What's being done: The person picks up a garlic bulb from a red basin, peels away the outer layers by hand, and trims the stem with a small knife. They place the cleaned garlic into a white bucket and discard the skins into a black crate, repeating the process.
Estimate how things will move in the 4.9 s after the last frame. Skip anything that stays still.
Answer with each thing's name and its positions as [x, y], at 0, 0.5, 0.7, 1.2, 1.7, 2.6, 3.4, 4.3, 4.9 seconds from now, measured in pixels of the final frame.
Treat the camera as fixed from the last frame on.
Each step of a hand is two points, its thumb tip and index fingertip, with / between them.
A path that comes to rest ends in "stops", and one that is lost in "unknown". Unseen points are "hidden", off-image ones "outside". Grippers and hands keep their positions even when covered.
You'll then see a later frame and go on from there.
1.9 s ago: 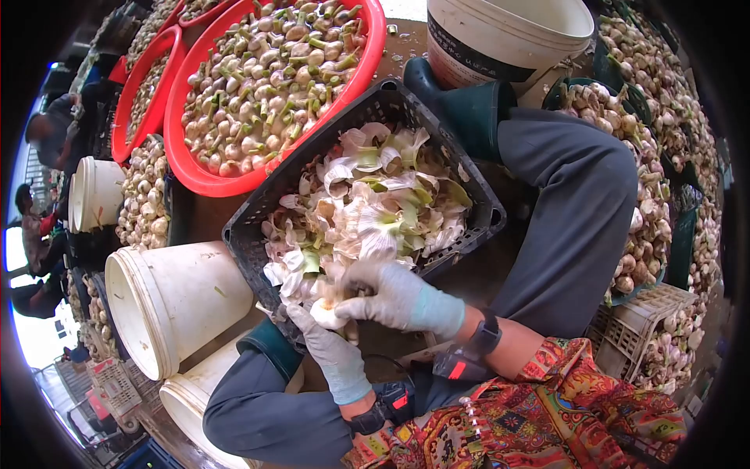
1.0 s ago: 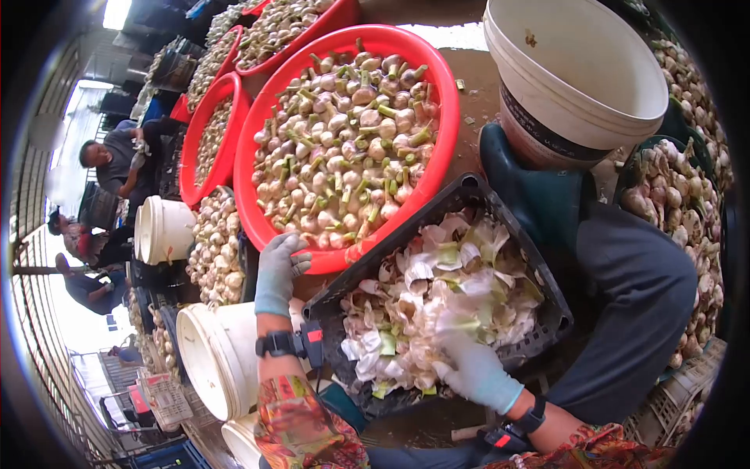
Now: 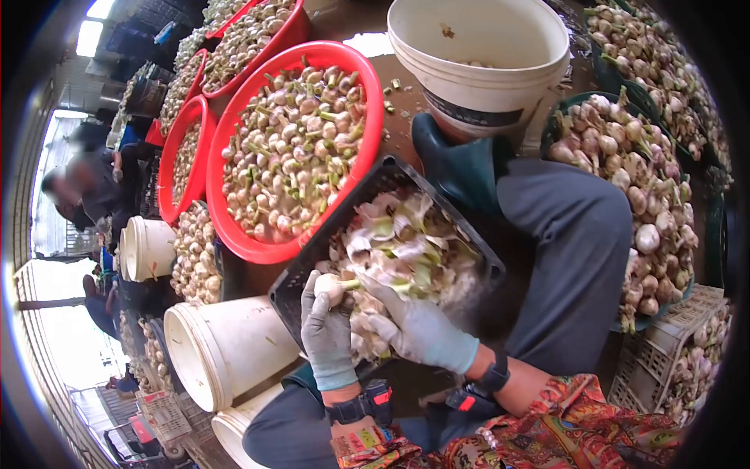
garlic bulb: [329, 288] [356, 345] [358, 347] [360, 352] [362, 351] [370, 351] [341, 354] [354, 333] hidden
left hand: [321, 296]/[315, 273] [353, 345]/[343, 335] [354, 348]/[344, 337] [357, 345]/[358, 344] [357, 357]/[350, 337] [368, 353]/[365, 338] [329, 364]/[333, 341] [356, 348]/[350, 333] [226, 375]/[225, 358]
right hand: [372, 323]/[370, 281] [377, 346]/[365, 329] [380, 346]/[370, 337] [380, 365]/[374, 344] [379, 350]/[381, 335] [376, 348]/[379, 334] [358, 349]/[366, 334] [365, 338]/[373, 331] [382, 310]/[392, 303]

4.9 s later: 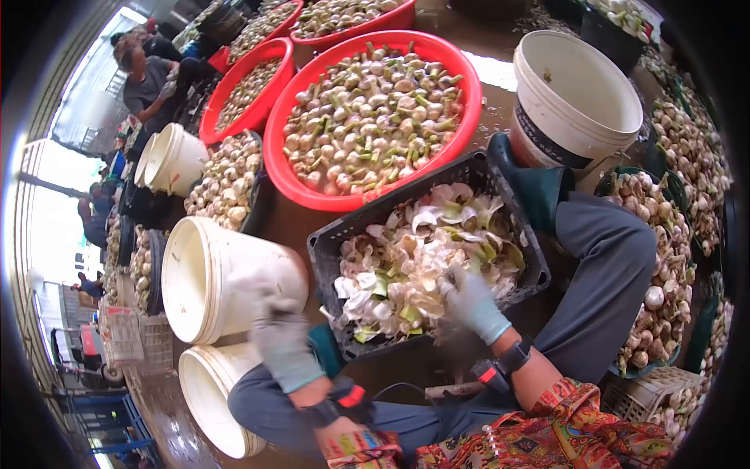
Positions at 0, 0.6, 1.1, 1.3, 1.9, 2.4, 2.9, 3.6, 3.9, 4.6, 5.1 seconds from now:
garlic bulb: hidden hidden hidden hidden hidden [375, 216] [395, 319] [407, 323] [409, 315] [389, 312] [418, 299]
left hand: [252, 297]/[259, 278] [348, 196]/[351, 181] [360, 199]/[350, 178] [366, 194]/[361, 179] [382, 193]/[373, 172] [361, 204]/[373, 205] [370, 306]/[391, 306] [404, 311]/[403, 304] [416, 321]/[405, 299] [375, 323]/[377, 301] [413, 307]/[412, 289]
right hand: [441, 281]/[449, 279] [442, 273]/[444, 270] [443, 271]/[448, 270] [438, 267]/[447, 271] [447, 275]/[448, 271] [443, 277]/[440, 253] [415, 327]/[408, 308] [425, 327]/[425, 317] [428, 312]/[423, 301] [448, 282]/[456, 263] [437, 298]/[442, 296]

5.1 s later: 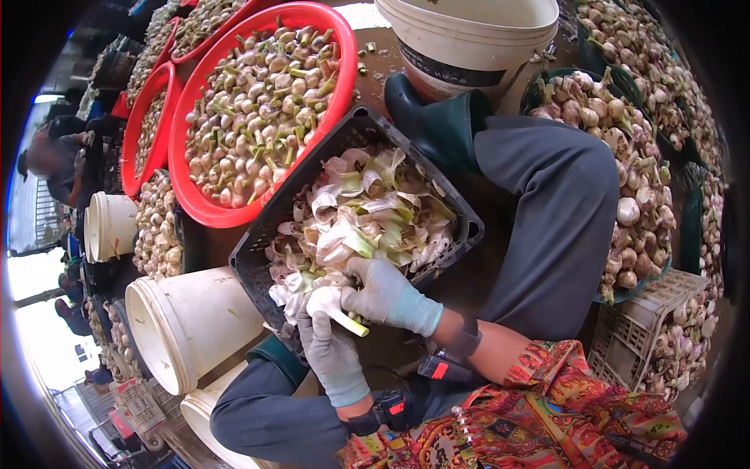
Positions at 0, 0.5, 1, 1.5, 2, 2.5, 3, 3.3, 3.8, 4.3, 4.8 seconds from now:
garlic bulb: [325, 303] [324, 303] [245, 314] hidden hidden hidden hidden hidden hidden hidden hidden
garlic bulb: hidden hidden hidden hidden [248, 175] [320, 316] [329, 327] [329, 328] [329, 325] [336, 312] [327, 317]
left hand: [317, 316]/[316, 293] [327, 327]/[330, 307] [256, 334]/[260, 319] [223, 188]/[228, 185] [254, 166]/[257, 171] [299, 314]/[312, 304] [308, 320]/[323, 313] [306, 320]/[322, 313] [307, 321]/[325, 311] [331, 327]/[326, 298] [317, 328]/[313, 305]
right hand: [346, 294]/[354, 288] [364, 241]/[371, 231] [355, 269]/[361, 268] [350, 267]/[357, 265] [343, 260]/[349, 260] [343, 324]/[330, 302] [352, 333]/[343, 317] [356, 328]/[361, 319] [347, 321]/[345, 307] [345, 300]/[344, 288] [353, 273]/[357, 265]

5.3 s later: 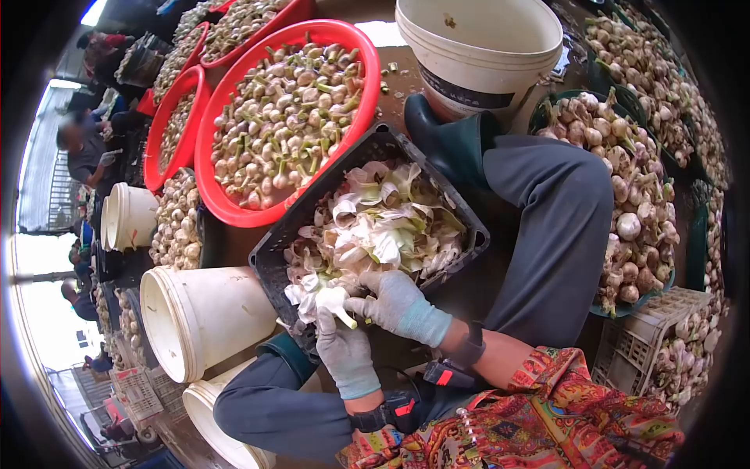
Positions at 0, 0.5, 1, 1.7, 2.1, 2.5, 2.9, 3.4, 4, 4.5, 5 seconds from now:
garlic bulb: hidden hidden hidden hidden hidden hidden [273, 186] [303, 185] [350, 185] [353, 297] [317, 327]
left hand: [320, 312]/[322, 291] [325, 303]/[329, 286] [333, 315]/[329, 294] [321, 327]/[318, 310] [147, 319]/[151, 303] [271, 192]/[258, 173] [257, 193]/[261, 186] [342, 199]/[339, 192] [336, 189]/[339, 185] [348, 293]/[347, 280] [298, 317]/[299, 329]
right hand: [349, 305]/[357, 295] [361, 279]/[364, 280] [352, 300]/[360, 290] [382, 268]/[385, 252] [371, 265]/[382, 261] [366, 257]/[382, 262] [357, 259]/[360, 254] [389, 251]/[390, 245] [396, 238]/[387, 234] [351, 306]/[346, 288] [335, 335]/[332, 313]

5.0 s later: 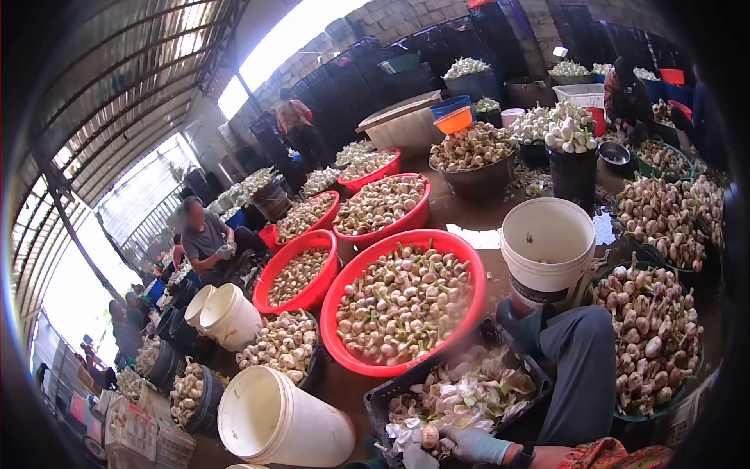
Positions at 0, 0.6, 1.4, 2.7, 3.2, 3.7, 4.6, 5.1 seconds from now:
garlic bulb: [429, 436] [433, 437] [436, 427] [415, 436] [434, 421] [439, 417] [272, 389] hidden
left hand: [421, 425]/[419, 432] [434, 413]/[435, 411] [432, 425]/[433, 425] [405, 443]/[413, 429] [435, 423]/[428, 416] [434, 431]/[431, 425] [319, 349]/[326, 344] [397, 355]/[386, 351]
right hand: [440, 444]/[438, 433] [444, 442]/[441, 429] [447, 417]/[449, 413] [472, 392]/[474, 390] [445, 421]/[450, 419] [451, 413]/[456, 409] [453, 416]/[459, 414] [459, 405]/[461, 405]

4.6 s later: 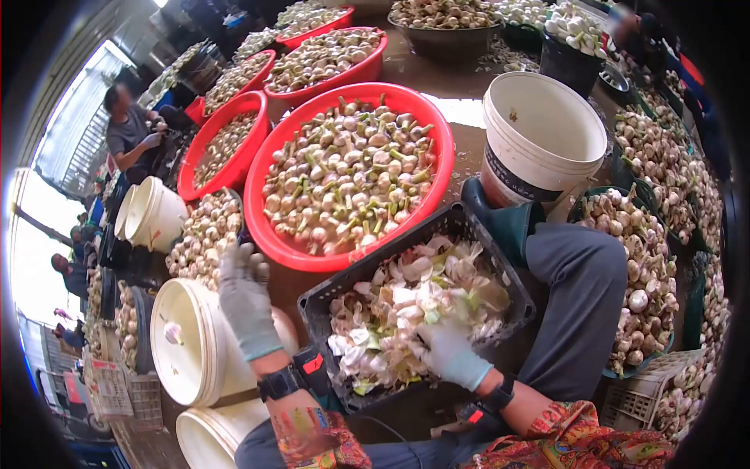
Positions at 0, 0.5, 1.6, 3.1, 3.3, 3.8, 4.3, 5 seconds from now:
garlic bulb: hidden hidden [397, 366] [402, 357] [398, 363] [386, 358] [400, 345] [304, 370]
left hand: [223, 257]/[234, 246] [336, 241]/[323, 234] [378, 357]/[394, 346] [400, 358]/[404, 347] [384, 367]/[394, 349] [384, 368]/[375, 348] [398, 361]/[387, 349] [306, 391]/[318, 381]
right hand: [415, 345]/[422, 341] [420, 327]/[422, 324] [419, 372]/[411, 358] [415, 343]/[419, 338] [440, 304]/[444, 301] [404, 360]/[406, 352] [416, 348]/[421, 339] [430, 319]/[438, 315]

